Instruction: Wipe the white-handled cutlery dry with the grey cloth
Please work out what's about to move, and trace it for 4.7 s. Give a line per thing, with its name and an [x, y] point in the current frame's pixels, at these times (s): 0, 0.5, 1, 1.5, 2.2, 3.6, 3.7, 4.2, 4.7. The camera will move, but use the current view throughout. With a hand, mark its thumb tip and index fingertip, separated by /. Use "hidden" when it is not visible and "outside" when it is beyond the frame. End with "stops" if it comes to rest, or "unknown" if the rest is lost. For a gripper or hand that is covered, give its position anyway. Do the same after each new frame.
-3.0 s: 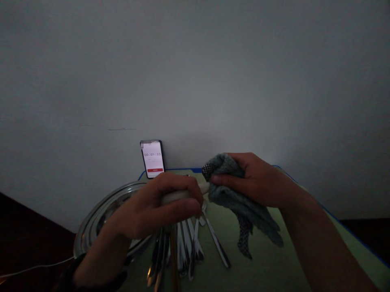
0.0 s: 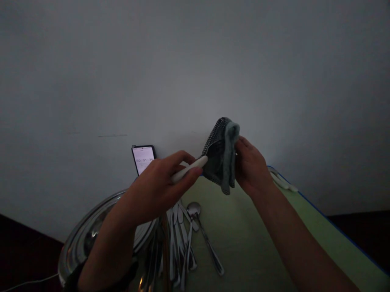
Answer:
white-handled fork: [196, 165] [184, 173] [188, 187] [194, 177] [188, 176] [189, 163] [190, 161] [187, 170] [178, 171]
grey cloth: [222, 154] [206, 166] [217, 200] [218, 171] [213, 174] [221, 173] [219, 174] [214, 182] [206, 182]
left hand: [202, 174]/[198, 173] [188, 175]/[183, 179] [195, 176]/[184, 192] [203, 179]/[190, 202] [197, 171]/[187, 189] [191, 167]/[186, 158] [188, 174]/[186, 158] [187, 179]/[187, 169] [152, 166]/[155, 167]
right hand: [231, 138]/[227, 136] [213, 161]/[201, 151] [207, 195]/[204, 194] [216, 161]/[213, 161] [208, 162]/[206, 163] [217, 155]/[215, 164] [215, 159]/[212, 164] [207, 169]/[207, 173] [200, 169]/[202, 174]

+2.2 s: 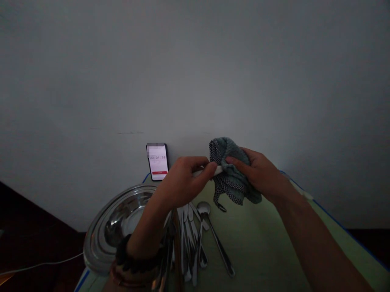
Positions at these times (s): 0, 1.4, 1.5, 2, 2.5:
white-handled fork: [209, 171] [211, 158] [211, 156] [206, 165] [196, 166]
grey cloth: [232, 171] [240, 170] [239, 171] [233, 179] [223, 178]
left hand: [218, 166]/[207, 183] [213, 162]/[208, 153] [210, 168]/[207, 154] [207, 174]/[206, 164] [172, 160]/[174, 161]
right hand: [227, 159]/[224, 160] [237, 152]/[234, 161] [235, 156]/[231, 161] [227, 165]/[225, 170] [217, 166]/[218, 171]

